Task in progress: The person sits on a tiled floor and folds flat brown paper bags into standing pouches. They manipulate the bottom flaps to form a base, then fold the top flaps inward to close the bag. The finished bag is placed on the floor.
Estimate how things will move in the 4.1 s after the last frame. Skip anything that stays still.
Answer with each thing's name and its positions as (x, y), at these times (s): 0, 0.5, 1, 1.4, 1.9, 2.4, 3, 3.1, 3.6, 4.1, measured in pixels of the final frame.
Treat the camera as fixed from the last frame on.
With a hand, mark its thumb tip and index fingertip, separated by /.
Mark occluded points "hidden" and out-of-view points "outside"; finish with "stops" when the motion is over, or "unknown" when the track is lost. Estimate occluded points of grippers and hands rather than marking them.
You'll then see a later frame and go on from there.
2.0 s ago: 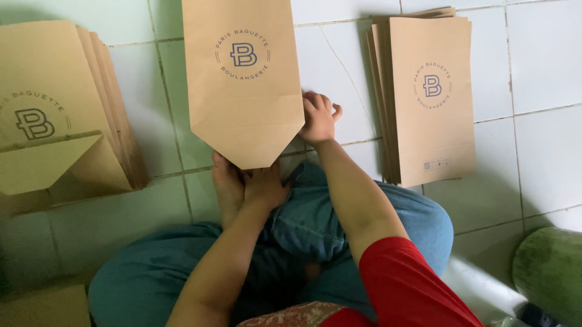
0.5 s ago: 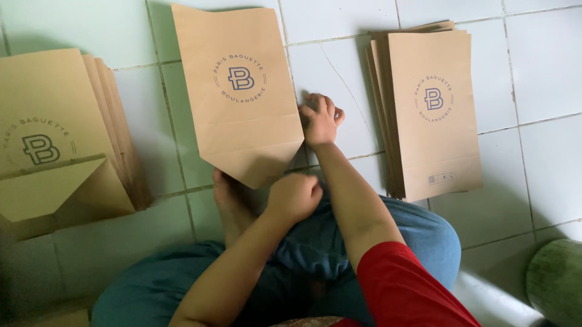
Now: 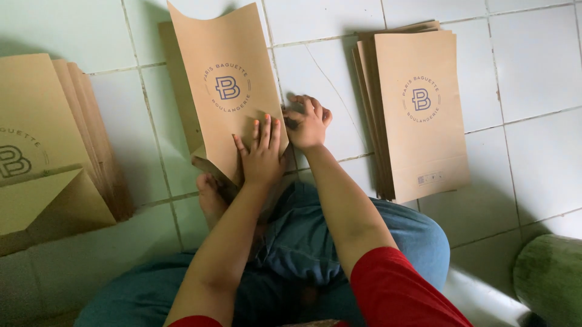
left hand: (281, 156)/(276, 121) (290, 140)/(280, 117) (290, 138)/(288, 117) (287, 141)/(268, 120) (289, 142)/(267, 120) (284, 140)/(263, 118) (281, 138)/(265, 117) (281, 138)/(265, 117) (285, 140)/(265, 117) (277, 137)/(266, 117)
right hand: (283, 123)/(282, 117) (282, 122)/(283, 117) (284, 121)/(286, 118) (282, 123)/(283, 117) (284, 122)/(282, 114) (285, 133)/(277, 111) (285, 122)/(287, 116) (285, 122)/(285, 118) (276, 120)/(283, 117) (270, 127)/(266, 114)

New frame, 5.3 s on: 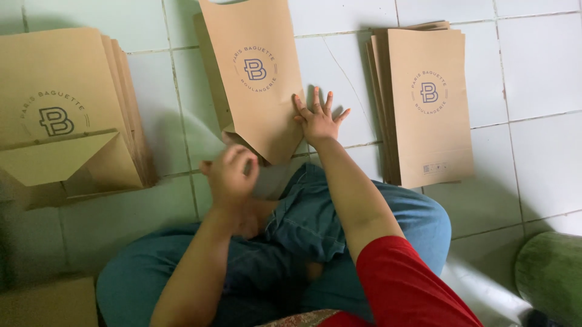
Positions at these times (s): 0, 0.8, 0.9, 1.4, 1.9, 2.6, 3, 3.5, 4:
brown Paris Baguette paper bag: (256, 82) (267, 84) (268, 85) (273, 83) (270, 80) (268, 83) (267, 82) stops
left hand: (255, 161)/(254, 163) (235, 127)/(230, 118) (239, 126)/(235, 130) (238, 125)/(236, 129) (238, 130)/(239, 127) (232, 128)/(226, 120) (229, 128)/(220, 117) (232, 133)/(201, 113) (234, 139)/(211, 108)
right hand: (295, 116)/(297, 100) (304, 122)/(306, 101) (304, 122)/(306, 102) (282, 126)/(279, 116) (248, 176)/(249, 142) (238, 173)/(239, 143) (235, 169)/(237, 139) (229, 165)/(239, 144) (228, 162)/(240, 152)

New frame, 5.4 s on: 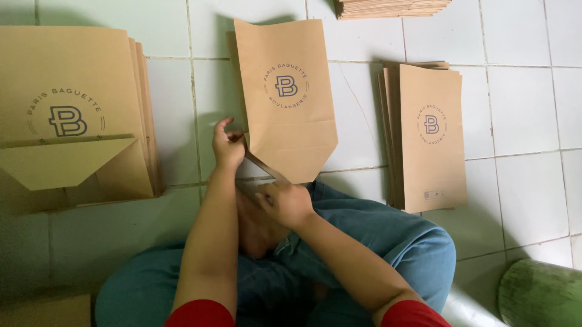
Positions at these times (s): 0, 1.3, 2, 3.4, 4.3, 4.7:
left hand: (248, 133)/(230, 120) (241, 133)/(241, 124) (245, 138)/(238, 121) (246, 139)/(210, 118) (279, 148)/(258, 127) (275, 159)/(258, 128)
right hand: (258, 197)/(266, 194) (256, 161)/(250, 142) (257, 162)/(251, 144) (258, 191)/(264, 168) (281, 180)/(284, 176) (267, 159)/(272, 124)

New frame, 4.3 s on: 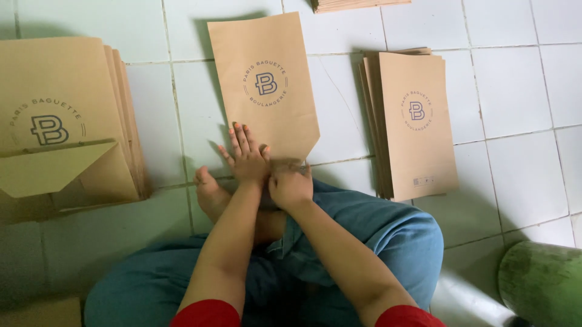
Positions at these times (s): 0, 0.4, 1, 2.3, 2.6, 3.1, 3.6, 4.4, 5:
brown Paris Baguette paper bag: (267, 95) (269, 94) (267, 95) (264, 96) (263, 96) (263, 96) (264, 99) (271, 109) (266, 105)
left hand: (267, 146)/(245, 127) (265, 157)/(245, 128) (268, 150)/(236, 120) (271, 181)/(245, 126) (270, 181)/(245, 126) (269, 181)/(244, 125) (262, 186)/(244, 126) (243, 122)/(232, 126) (267, 125)/(244, 103)
right hand: (269, 178)/(274, 174) (255, 158)/(258, 123) (286, 142)/(292, 114) (277, 184)/(275, 128) (278, 183)/(275, 128) (284, 177)/(284, 125) (292, 179)/(284, 126) (303, 122)/(318, 100) (296, 122)/(308, 97)

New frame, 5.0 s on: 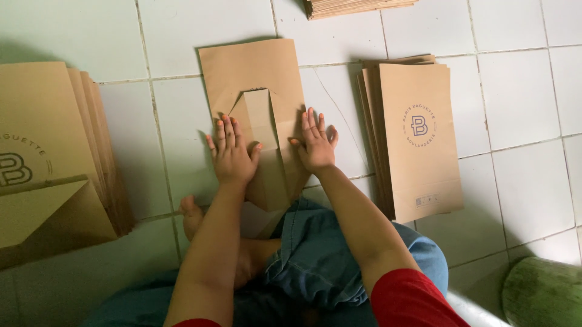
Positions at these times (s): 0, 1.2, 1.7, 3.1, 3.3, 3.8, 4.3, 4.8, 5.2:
left hand: (259, 145)/(234, 122) (256, 145)/(229, 121) (276, 151)/(228, 120) (282, 158)/(245, 116) (282, 154)/(243, 117) (262, 151)/(242, 117) (260, 154)/(241, 117) (268, 161)/(242, 118) (267, 162)/(243, 116)
right hand: (291, 140)/(304, 113) (274, 150)/(296, 120) (310, 146)/(311, 132) (276, 144)/(288, 118) (275, 146)/(288, 116) (264, 151)/(288, 114) (258, 149)/(274, 105) (239, 112)/(281, 89) (241, 86)/(289, 80)

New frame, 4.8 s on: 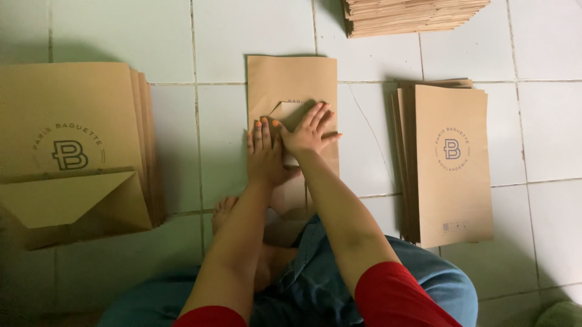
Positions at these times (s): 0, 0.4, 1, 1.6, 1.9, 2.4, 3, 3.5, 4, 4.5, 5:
brown Paris Baguette paper bag: (292, 136) (292, 137) (295, 137) (297, 138) (296, 139) (297, 146) (299, 151) (297, 147) (294, 141) (299, 148) (296, 147)
left hand: (300, 172)/(279, 128) (298, 172)/(280, 127) (305, 159)/(279, 126) (271, 159)/(262, 137) (272, 185)/(266, 166) (288, 222)/(268, 172) (300, 236)/(268, 176) (304, 194)/(276, 164) (262, 164)/(266, 128) (258, 160)/(262, 126) (268, 157)/(264, 140)
right hand: (277, 123)/(320, 104) (281, 98)/(329, 95) (316, 159)/(322, 134) (316, 160)/(325, 136) (318, 166)/(322, 150) (321, 212)/(328, 168) (321, 227)/(331, 170) (315, 188)/(330, 163) (325, 161)/(332, 138) (325, 171)/(336, 136) (328, 165)/(337, 132)

